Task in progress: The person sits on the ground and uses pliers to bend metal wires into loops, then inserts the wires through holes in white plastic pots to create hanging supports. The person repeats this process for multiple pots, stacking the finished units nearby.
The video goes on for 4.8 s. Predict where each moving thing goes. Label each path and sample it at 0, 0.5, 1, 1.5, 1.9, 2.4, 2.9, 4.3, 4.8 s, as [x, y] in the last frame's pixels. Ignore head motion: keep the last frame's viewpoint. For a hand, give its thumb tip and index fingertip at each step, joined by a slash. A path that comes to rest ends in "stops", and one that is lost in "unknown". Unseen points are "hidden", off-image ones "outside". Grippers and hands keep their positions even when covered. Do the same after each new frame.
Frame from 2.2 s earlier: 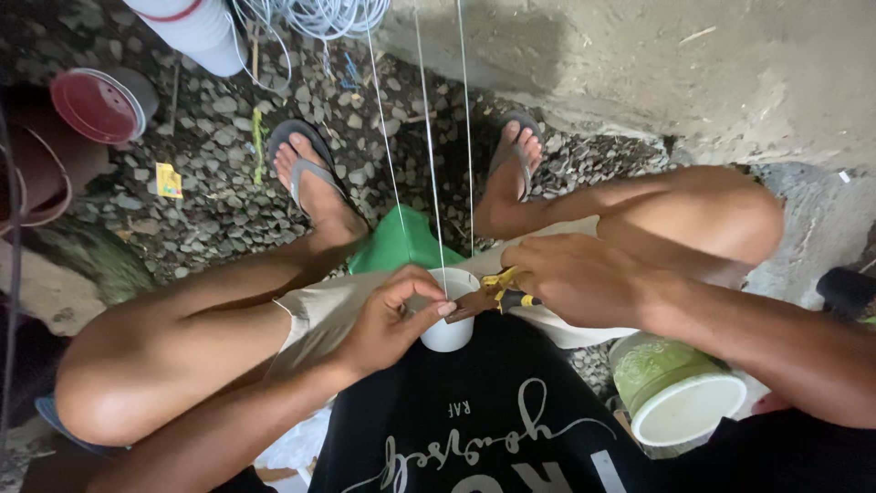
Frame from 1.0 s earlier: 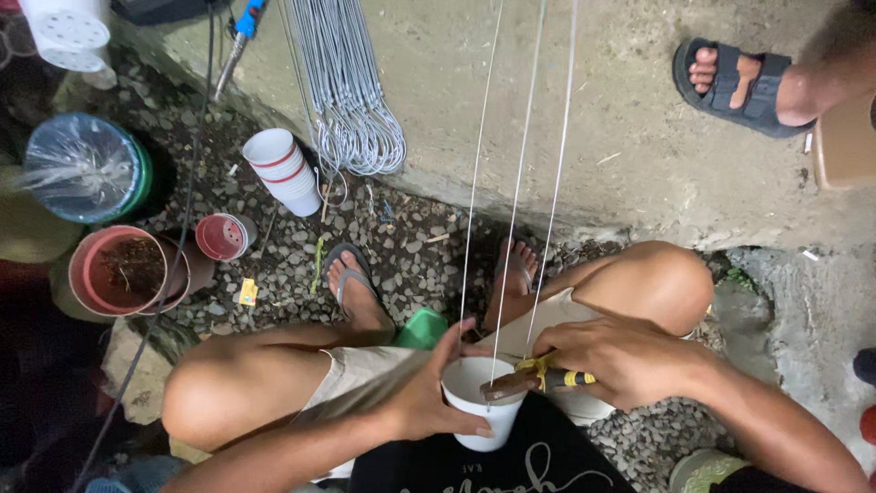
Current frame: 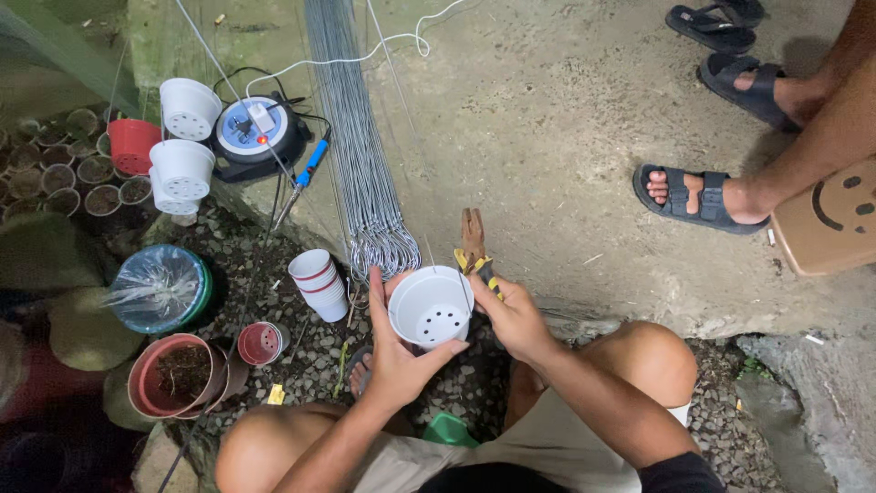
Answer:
white plastic pot with wire hanger: [431, 308] [440, 312] [438, 337] [434, 340] [437, 343] [436, 344] [437, 345] [442, 284] [408, 306]
yellow and black pliers: [475, 256] [475, 260] [489, 280] [473, 275] [472, 279] [474, 281] [476, 283] [502, 242] [491, 269]
left hand: [463, 348]/[375, 270] [469, 350]/[407, 270] [464, 384]/[411, 290] [460, 386]/[408, 294] [461, 388]/[412, 296] [459, 391]/[415, 298] [460, 389]/[417, 300] [447, 330]/[402, 251] [443, 347]/[390, 270]
right hand: [476, 281]/[462, 295] [479, 283]/[461, 285] [521, 300]/[502, 283] [511, 284]/[482, 267] [506, 284]/[497, 271] [506, 284]/[509, 272] [506, 290]/[517, 271] [489, 267]/[477, 284] [468, 295]/[461, 285]

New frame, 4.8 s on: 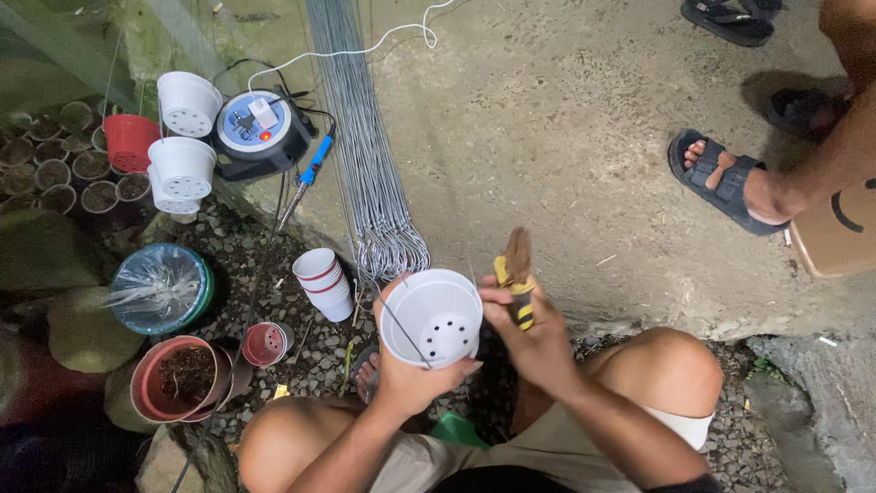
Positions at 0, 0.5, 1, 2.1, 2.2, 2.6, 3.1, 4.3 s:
white plastic pot with wire hanger: [431, 318] [448, 352] [453, 362] [462, 364] [462, 364] [461, 363] [460, 349] [456, 312]
yellow and black pliers: [516, 278] [507, 277] [495, 287] [501, 294] [501, 294] [501, 293] [503, 279] [485, 248]
left hand: [468, 362]/[411, 280] [467, 404]/[446, 313] [466, 421]/[448, 318] [471, 422]/[461, 321] [470, 421]/[461, 323] [471, 418]/[462, 324] [474, 407]/[452, 306] [481, 362]/[437, 281]
right hand: [492, 306]/[485, 294] [560, 289]/[519, 271] [546, 290]/[503, 274] [542, 296]/[526, 267] [544, 294]/[529, 268] [540, 291]/[534, 271] [532, 283]/[509, 238] [480, 281]/[470, 267]

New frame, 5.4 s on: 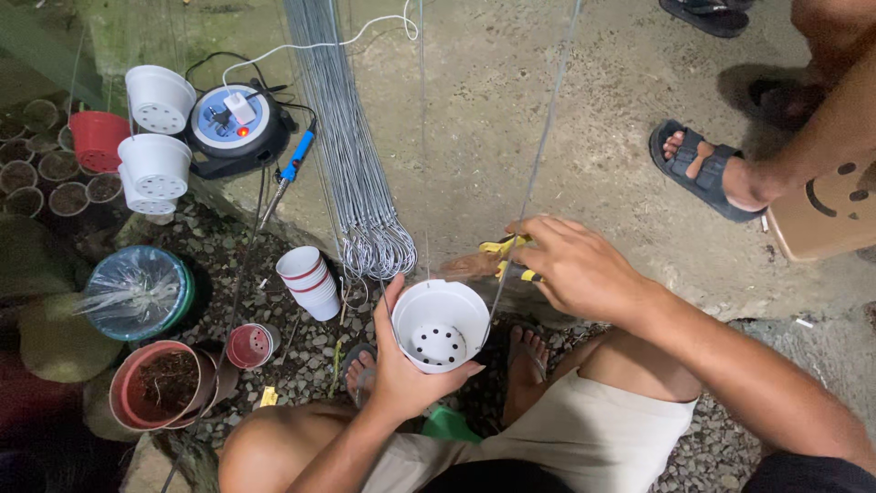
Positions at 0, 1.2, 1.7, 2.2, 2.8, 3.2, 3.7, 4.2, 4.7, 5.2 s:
white plastic pot with wire hanger: [439, 326] [439, 326] [437, 326] [436, 325] [438, 326] [438, 318] [435, 310] [424, 288] [431, 299] [426, 376]
yellow and black pliers: [493, 260] [475, 265] [468, 270] [464, 268] [466, 267] [465, 258] [489, 216] [513, 222] stops
left hand: [475, 370]/[401, 279] [480, 361]/[387, 285] [478, 359]/[385, 287] [476, 358]/[385, 288] [476, 358]/[385, 288] [474, 356]/[399, 275] [471, 351]/[404, 270] [460, 324]/[395, 256] [393, 335]/[352, 247] outside/[91, 32]
right hand: [539, 281]/[509, 253] [511, 283]/[506, 264] [491, 272]/[485, 238] [481, 267]/[482, 240] [484, 263]/[480, 237] [496, 260]/[495, 244] [481, 233]/[499, 229] [460, 256]/[456, 213] [429, 330]/[430, 265] [419, 391]/[413, 346]

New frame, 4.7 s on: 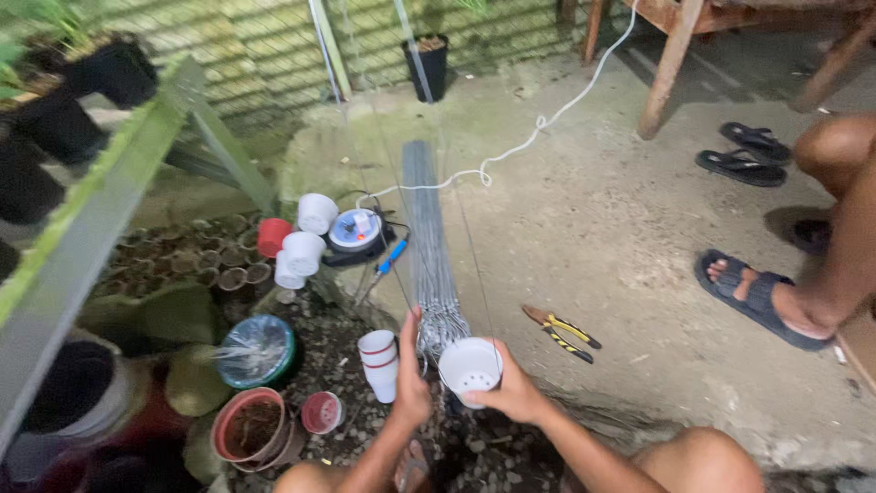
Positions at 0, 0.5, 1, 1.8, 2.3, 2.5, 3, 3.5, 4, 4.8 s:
white plastic pot with wire hanger: [469, 370] [459, 454] outside [438, 417] [466, 432] [470, 434] [460, 448] [462, 450] [468, 447] [500, 470]
left hand: [428, 373]/[411, 309] [279, 198]/[320, 161] [405, 266]/[431, 284] [536, 345]/[547, 367] [537, 393]/[542, 406] [537, 397]/[538, 410] [530, 417]/[528, 429] [530, 420]/[529, 427] [532, 424]/[530, 427] [540, 463]/[522, 418]
right hand: [464, 397]/[472, 342] [450, 467]/[451, 422] [487, 305]/[469, 292] [636, 193]/[620, 222] unknown

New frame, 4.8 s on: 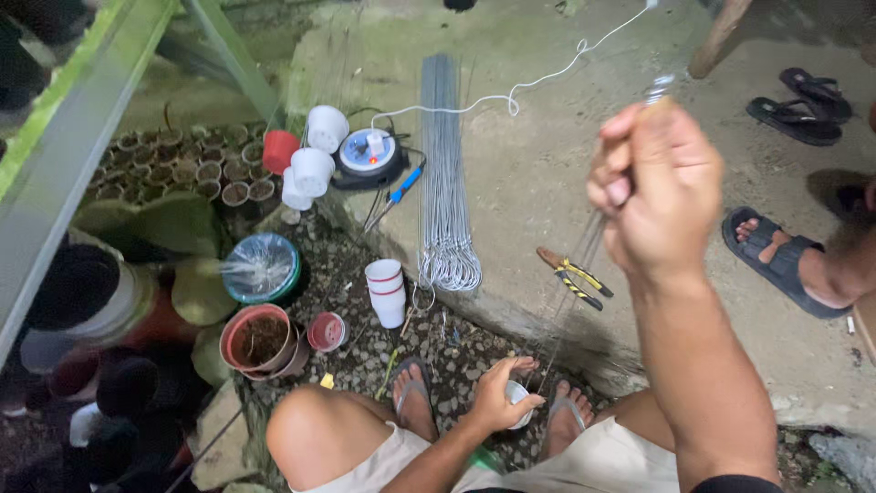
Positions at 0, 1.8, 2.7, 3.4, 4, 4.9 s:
white plastic pot with wire hanger: [515, 404] [486, 345] [274, 162] [283, 100] [285, 105] [288, 127]
left hand: [544, 398]/[530, 356] [509, 372]/[461, 330] [279, 170]/[273, 179] [276, 96]/[273, 120] [269, 100]/[261, 125] [416, 292]/[406, 286]

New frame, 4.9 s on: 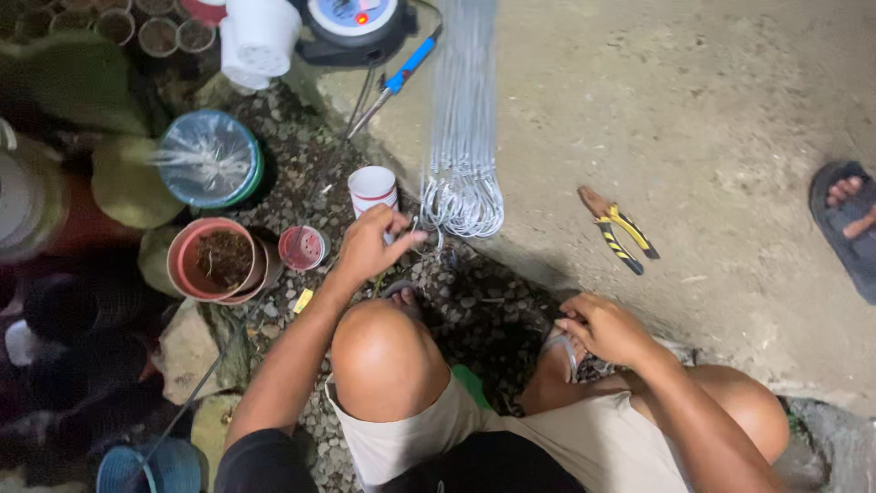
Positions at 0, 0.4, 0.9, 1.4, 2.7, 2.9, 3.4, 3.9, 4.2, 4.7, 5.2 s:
hooked metal wire hanger: [422, 199] [412, 196] [413, 234] [410, 339] [412, 277] [409, 284] [413, 281] [418, 284] [415, 278] [410, 208] [427, 172]
hooked metal wire hanger: hidden hidden hidden [413, 296] [432, 238] [427, 231] [429, 256] [431, 264] [431, 258] [491, 332] outside
left hand: [416, 243]/[402, 230] [396, 269]/[398, 266] [402, 349]/[403, 341] [396, 444]/[396, 440] [398, 383]/[393, 379] [398, 396]/[395, 395] [402, 386]/[396, 382] [413, 384]/[409, 379] [403, 377]/[400, 372] [389, 300]/[390, 297] [411, 244]/[424, 231]
right hand: [561, 324]/[566, 310] [560, 324]/[565, 311] [483, 310]/[492, 306] [403, 310]/[396, 317] [425, 229]/[432, 223] [417, 217]/[426, 215] [417, 258]/[427, 251] [429, 262]/[430, 256] [430, 258]/[432, 252] [491, 369]/[493, 350] outside

